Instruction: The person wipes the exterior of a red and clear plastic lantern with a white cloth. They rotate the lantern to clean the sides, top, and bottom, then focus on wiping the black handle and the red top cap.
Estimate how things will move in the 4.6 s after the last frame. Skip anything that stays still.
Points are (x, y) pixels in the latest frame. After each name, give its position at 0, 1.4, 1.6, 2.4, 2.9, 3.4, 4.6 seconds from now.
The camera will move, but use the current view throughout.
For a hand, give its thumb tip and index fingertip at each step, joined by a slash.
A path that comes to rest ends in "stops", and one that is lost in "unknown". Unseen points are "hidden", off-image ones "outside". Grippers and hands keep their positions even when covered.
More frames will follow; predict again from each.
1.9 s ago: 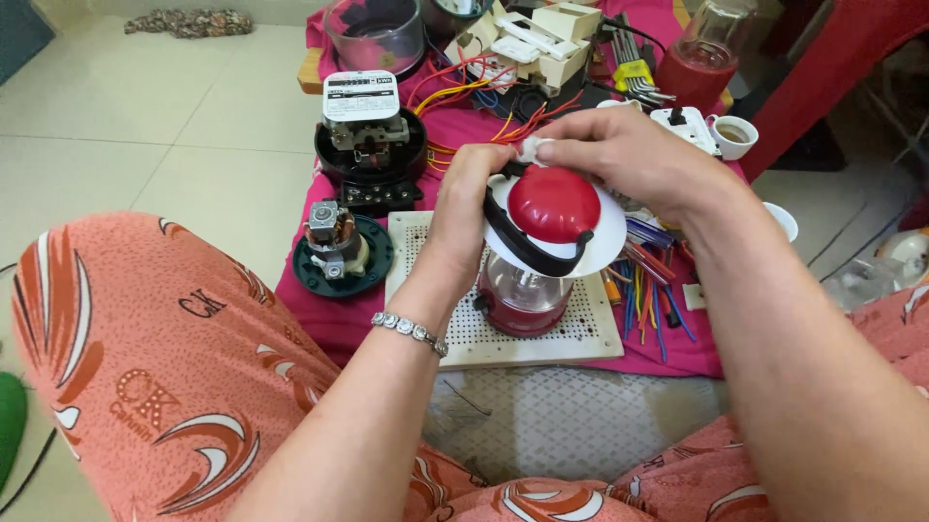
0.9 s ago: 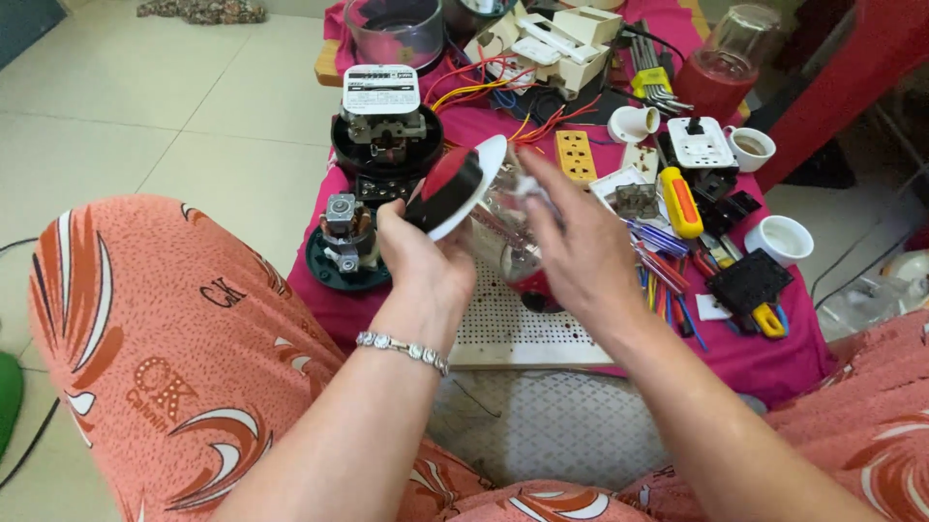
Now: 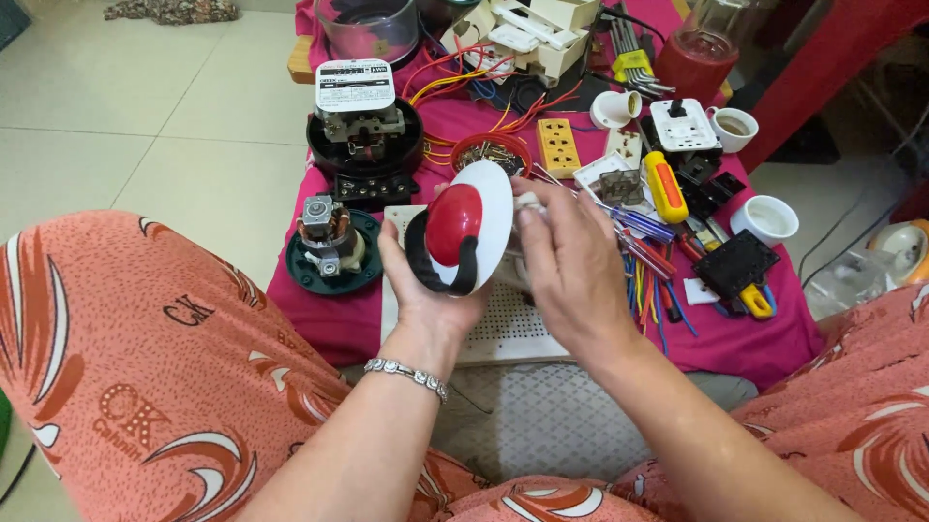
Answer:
red and clear plastic lantern: (479, 232) (522, 230) (509, 233) (491, 242) (495, 254) (510, 246) (473, 237)
white cloth: (528, 204) (585, 174) hidden hidden hidden (582, 193) (521, 193)
left hand: (394, 204)/(432, 210) (430, 218)/(460, 194) (445, 216)/(475, 189) (434, 198)/(436, 214) (422, 184)/(462, 203) (418, 163)/(463, 190) (488, 223)/(484, 201)
right hand: (530, 208)/(511, 191) (583, 186)/(578, 182) (535, 184)/(514, 179) (520, 213)/(499, 197) (527, 203)/(499, 198) (591, 192)/(576, 207) (528, 198)/(501, 189)

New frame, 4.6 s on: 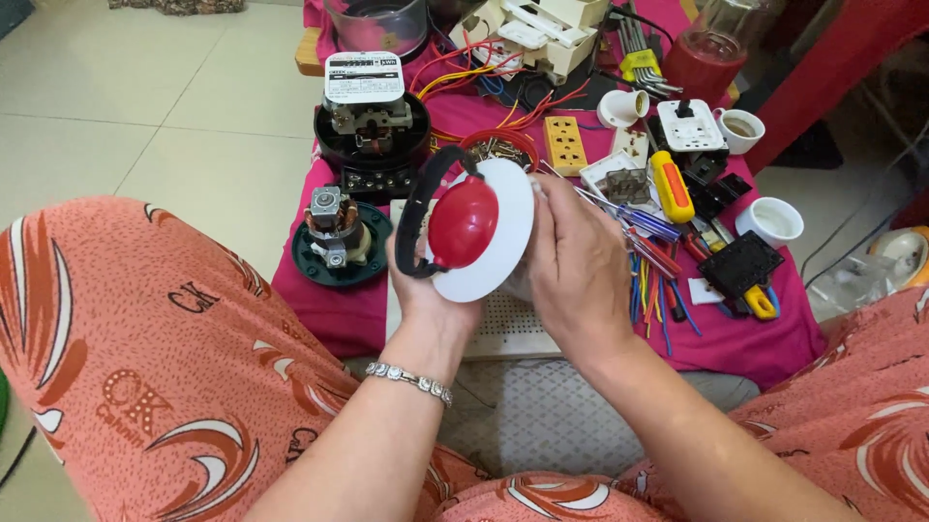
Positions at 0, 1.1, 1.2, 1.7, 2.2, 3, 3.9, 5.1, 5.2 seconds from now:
red and clear plastic lantern: (486, 232) (492, 214) (481, 211) (476, 210) (476, 212) (457, 208) stops
white cloth: (537, 188) (555, 197) (554, 211) (552, 215) (522, 226) (546, 234) (530, 277) (576, 238) (586, 227)
left hand: (503, 218)/(497, 197) (492, 176)/(457, 154) (460, 162)/(439, 156) (454, 162)/(428, 160) (473, 157)/(427, 162) (482, 161)/(411, 170) (475, 154)/(405, 170) (456, 151)/(389, 178) (457, 153)/(393, 181)
right hand: (545, 194)/(516, 184) (566, 201)/(551, 199) (568, 224)/(549, 201) (566, 227)/(548, 206) (531, 231)/(513, 216) (526, 234)/(526, 220) (510, 273)/(504, 251) (588, 212)/(570, 188) (591, 199)/(575, 170)

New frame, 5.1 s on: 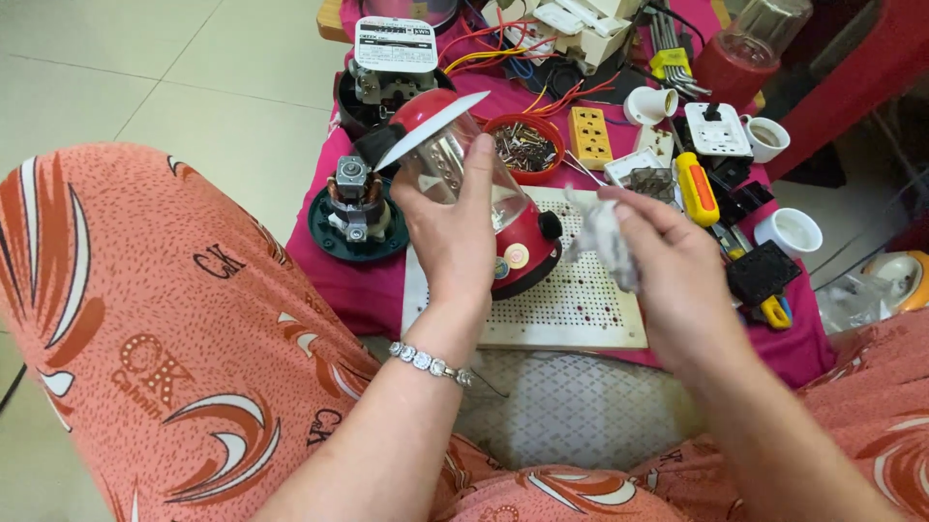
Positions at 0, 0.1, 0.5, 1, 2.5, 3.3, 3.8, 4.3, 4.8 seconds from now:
red and clear plastic lantern: (476, 191) (477, 195) (480, 198) (474, 197) (521, 212) (504, 212) (496, 207) (495, 202) (489, 198)
white cloth: (605, 239) (616, 229) (590, 209) (567, 256) (597, 232) (610, 267) (602, 265) (609, 258) (601, 252)
left hand: (495, 137)/(414, 160) (496, 139)/(417, 163) (492, 152)/(428, 163) (489, 151)/(426, 161) (497, 168)/(492, 146) (484, 165)/(459, 165) (509, 171)/(439, 158) (504, 162)/(436, 160) (507, 140)/(419, 156)
right hand: (622, 213)/(603, 187) (626, 201)/(609, 169) (610, 214)/(629, 191) (558, 274)/(551, 253) (570, 239)/(579, 208) (591, 276)/(586, 264) (578, 265)/(592, 254) (587, 257)/(591, 248) (575, 246)/(578, 223)

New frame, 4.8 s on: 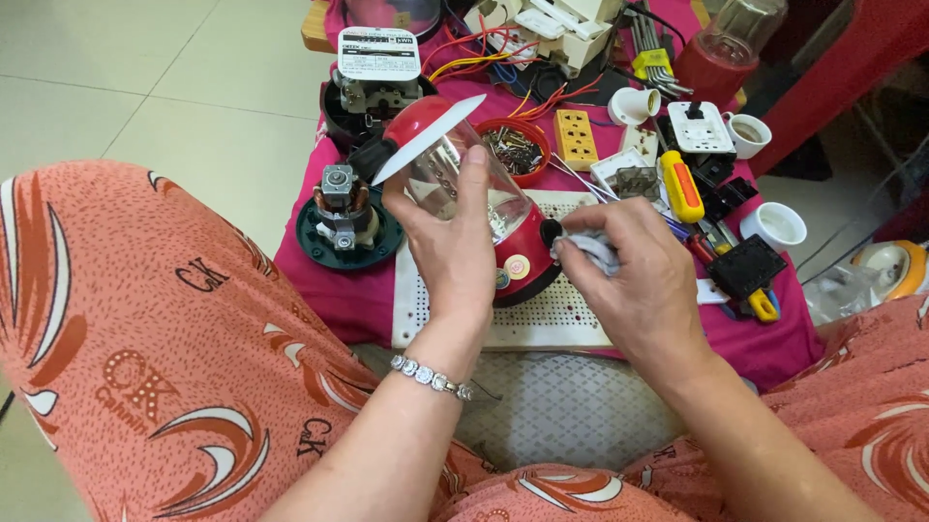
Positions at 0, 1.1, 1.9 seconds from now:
red and clear plastic lantern: (476, 200) (510, 214) (503, 205)
white cloth: (588, 251) (588, 233) (628, 238)
left hand: (490, 143)/(406, 160) (506, 153)/(440, 170) (456, 162)/(474, 163)
right hand: (562, 245)/(565, 222) (573, 233)/(578, 214) (605, 256)/(602, 213)

